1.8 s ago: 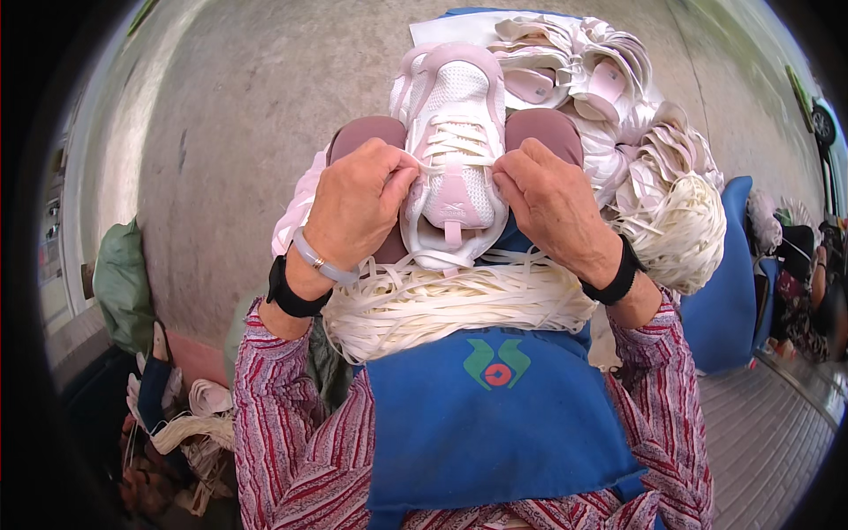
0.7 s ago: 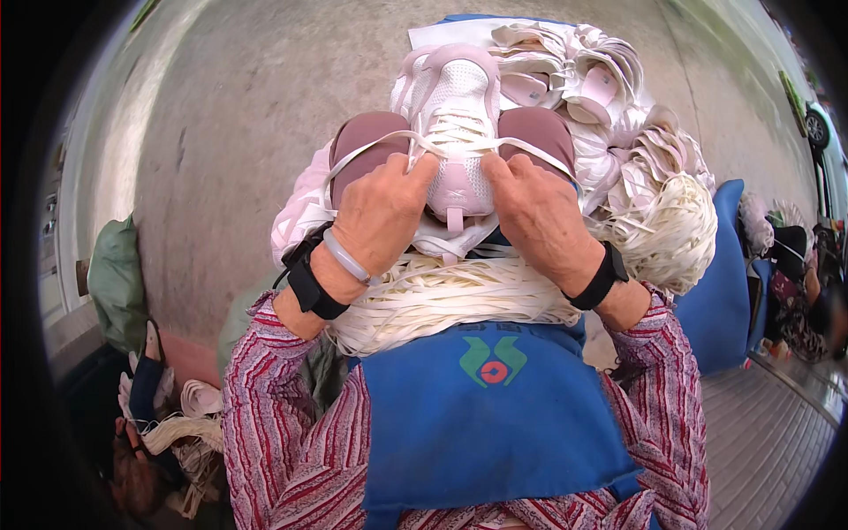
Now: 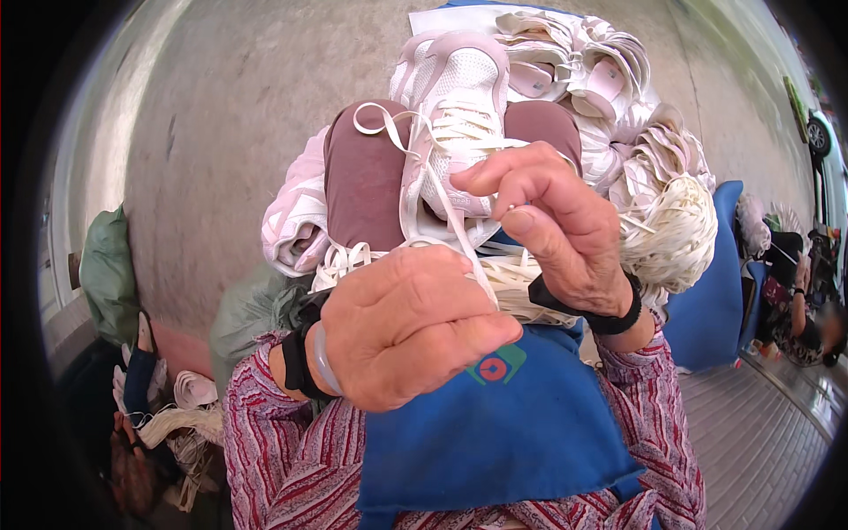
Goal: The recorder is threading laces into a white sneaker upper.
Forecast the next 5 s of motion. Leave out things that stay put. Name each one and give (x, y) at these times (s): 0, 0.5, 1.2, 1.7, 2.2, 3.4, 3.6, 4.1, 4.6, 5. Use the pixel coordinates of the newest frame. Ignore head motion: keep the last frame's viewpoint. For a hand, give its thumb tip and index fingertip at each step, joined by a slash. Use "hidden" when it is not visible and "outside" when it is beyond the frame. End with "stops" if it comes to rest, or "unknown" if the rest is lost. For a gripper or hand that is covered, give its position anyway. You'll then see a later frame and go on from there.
flat white shoelace: (453, 136) (468, 136) (463, 138) (458, 140) (457, 141) (433, 151) (424, 152) (433, 168) (452, 143) (461, 142)
left hand: (494, 309)/(493, 304) (445, 168)/(492, 208) (440, 304)/(438, 323) (462, 326)/(450, 344) (450, 333)/(431, 351) (507, 330)/(484, 346) (513, 333)/(484, 353) (549, 352)/(526, 347) (513, 350)/(490, 365) (505, 324)/(487, 336)
right hand: (502, 218)/(492, 215) (400, 370)/(396, 350) (468, 298)/(469, 292) (510, 153)/(513, 139) (516, 154)/(512, 152) (446, 155)/(457, 140) (443, 143)/(454, 141) (414, 107)/(408, 100) (518, 252)/(511, 261) (466, 228)/(435, 235)

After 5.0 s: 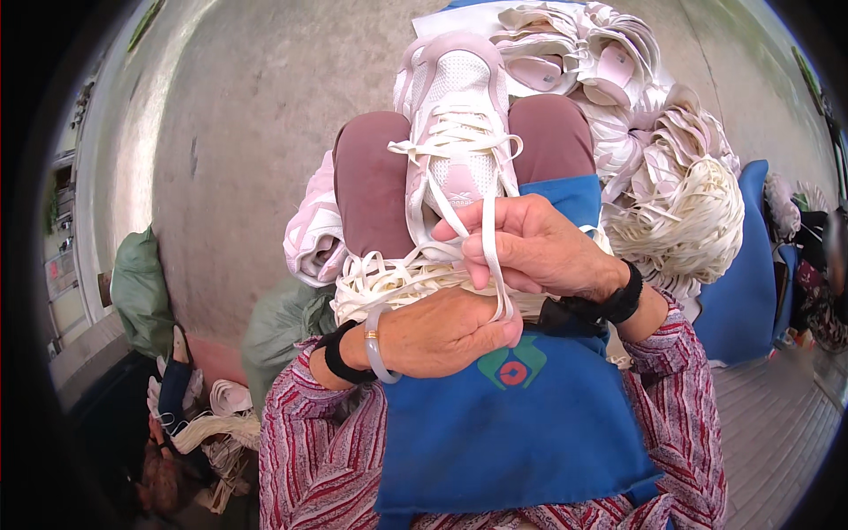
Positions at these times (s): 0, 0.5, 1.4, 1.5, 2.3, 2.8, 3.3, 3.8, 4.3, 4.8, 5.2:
left hand: (516, 327)/(502, 339) (419, 144)/(417, 148) (452, 210)/(485, 225) (456, 201)/(493, 220) (451, 202)/(476, 210) (318, 188)/(328, 220) (317, 183)/(311, 160) (404, 191)/(403, 176) (391, 170)/(389, 175) (398, 184)/(392, 192) (404, 185)/(397, 197)
right hand: (468, 233)/(441, 241) (485, 246)/(457, 258) (467, 327)/(479, 289) (469, 326)/(482, 289) (525, 303)/(496, 266) (575, 189)/(563, 206) (527, 144)/(534, 165) (512, 152)/(522, 165) (529, 119)/(531, 117) (600, 169)/(585, 196) (658, 120)/(625, 127)

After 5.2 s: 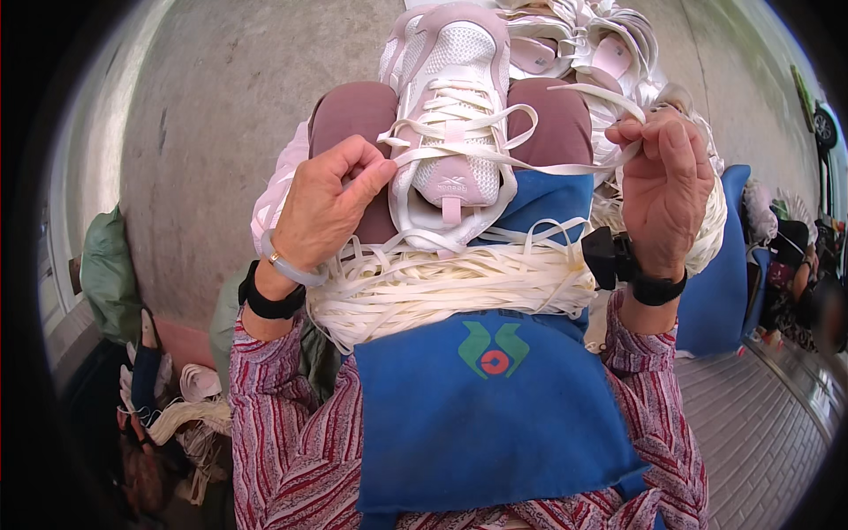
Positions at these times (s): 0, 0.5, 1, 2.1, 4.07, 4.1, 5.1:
left hand: (388, 166)/(379, 179) (347, 164)/(334, 187) (183, 149)/(191, 190) (407, 163)/(396, 148) (402, 153)/(390, 154) (401, 154)/(389, 155) (381, 178)/(385, 167)
right hand: (674, 130)/(640, 131) (600, 172)/(589, 167) (535, 157)/(542, 155) (483, 43)/(486, 56) (520, 137)/(523, 134) (524, 141)/(526, 139) (644, 475)/(688, 489)

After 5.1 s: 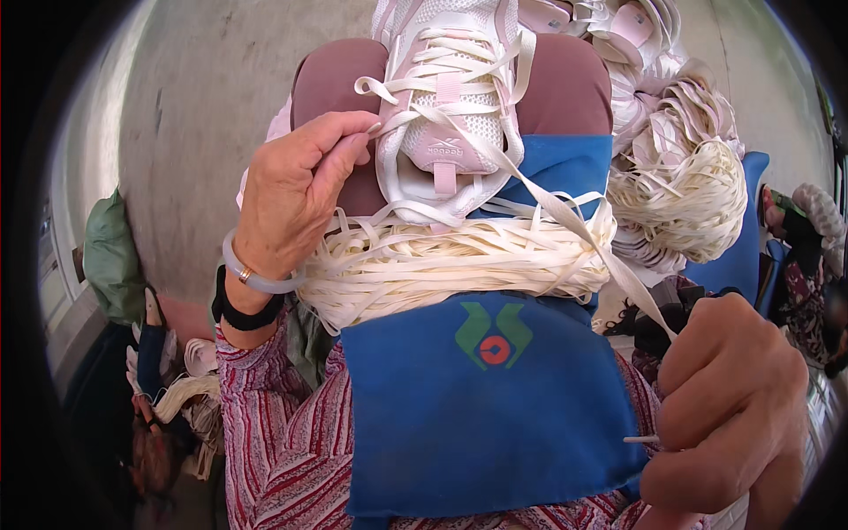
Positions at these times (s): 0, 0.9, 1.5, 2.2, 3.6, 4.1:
white and pink sneaker upper: (449, 82) (449, 82) (449, 82) (449, 82) (454, 81) (470, 72)
left hand: (363, 144)/(369, 131) (357, 137)/(367, 119) (365, 134)/(370, 123) (378, 140)/(376, 129) (381, 142)/(405, 123) (483, 194)/(489, 186)
right hand: (642, 518)/outside (599, 139)/(589, 88) (643, 147)/(638, 133) (555, 184)/(555, 146) (571, 194)/(571, 182) (558, 202)/(559, 196)

